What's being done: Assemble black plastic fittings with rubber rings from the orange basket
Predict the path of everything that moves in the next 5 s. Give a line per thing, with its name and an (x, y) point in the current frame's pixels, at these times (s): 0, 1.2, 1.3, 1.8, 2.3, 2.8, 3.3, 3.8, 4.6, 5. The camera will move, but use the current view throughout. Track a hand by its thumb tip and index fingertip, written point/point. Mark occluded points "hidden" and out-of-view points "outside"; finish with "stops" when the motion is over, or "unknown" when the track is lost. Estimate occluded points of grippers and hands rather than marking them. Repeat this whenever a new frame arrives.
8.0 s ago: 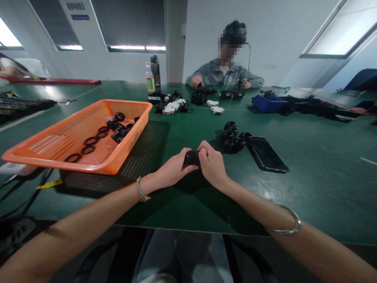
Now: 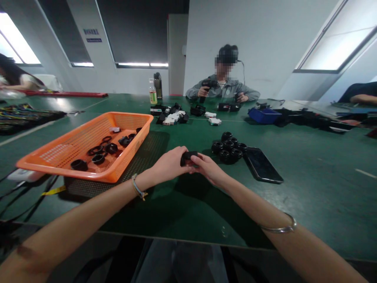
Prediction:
left hand: (190, 168)/(188, 158) (184, 163)/(184, 152) (184, 163)/(182, 152) (183, 162)/(181, 156) stops
right hand: (189, 158)/(187, 157) (192, 165)/(188, 151) stops

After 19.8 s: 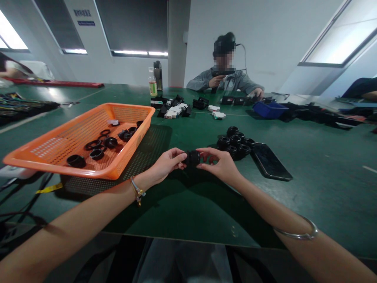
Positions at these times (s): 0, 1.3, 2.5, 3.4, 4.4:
left hand: (190, 156)/(184, 157) (189, 153)/(183, 158) (189, 153)/(183, 158) (191, 158)/(186, 156) (193, 163)/(192, 159)

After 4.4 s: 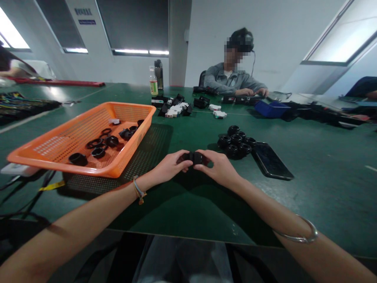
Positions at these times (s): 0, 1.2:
left hand: (193, 161)/(193, 158) (183, 149)/(190, 156)

